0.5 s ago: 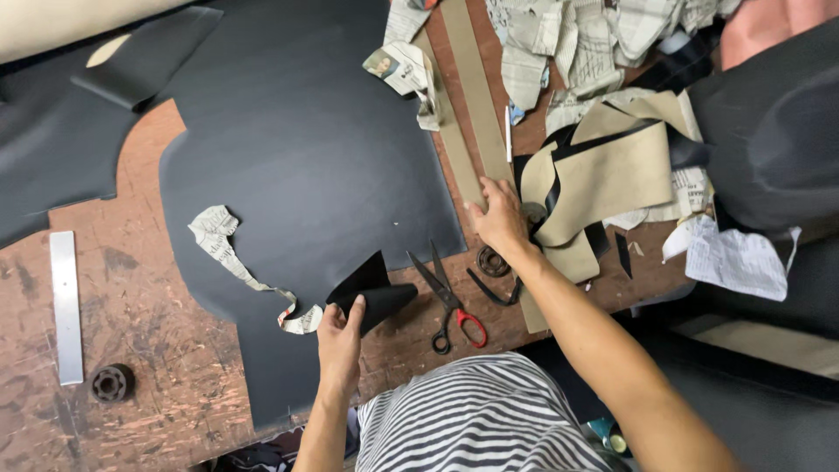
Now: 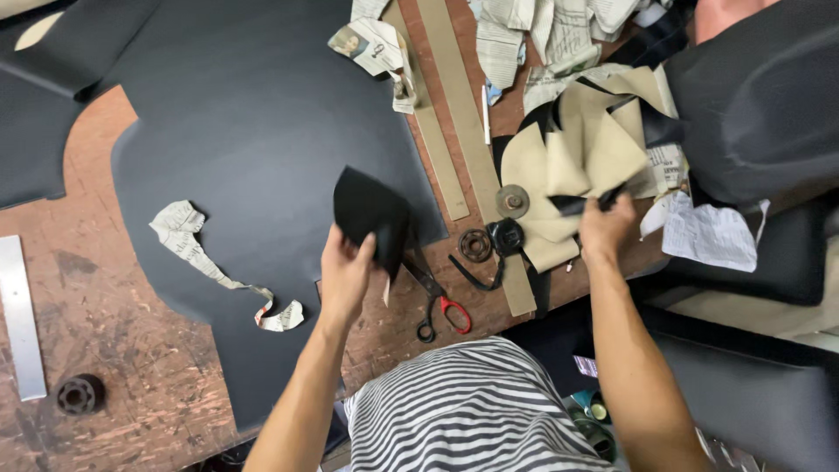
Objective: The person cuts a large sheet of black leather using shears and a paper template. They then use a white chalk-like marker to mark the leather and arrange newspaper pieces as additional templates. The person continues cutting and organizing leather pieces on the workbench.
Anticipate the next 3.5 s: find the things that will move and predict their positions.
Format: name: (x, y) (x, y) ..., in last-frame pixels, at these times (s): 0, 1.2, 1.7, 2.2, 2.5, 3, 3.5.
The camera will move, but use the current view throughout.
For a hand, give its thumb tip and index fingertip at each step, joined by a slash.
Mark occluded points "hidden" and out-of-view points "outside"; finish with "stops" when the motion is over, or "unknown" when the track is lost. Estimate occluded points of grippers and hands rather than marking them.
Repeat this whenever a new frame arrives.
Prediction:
small curved black leather piece: (371, 215) (458, 153) stops
wide beige-backed leather scrap: (596, 157) (602, 142) (766, 79) (699, 118) (665, 138) (627, 152) (627, 152)
left hand: (373, 235)/(360, 209) (294, 320)/(274, 299) (302, 320)/(281, 299) stops
right hand: (588, 194)/(602, 181) (580, 185)/(588, 172) outside unknown

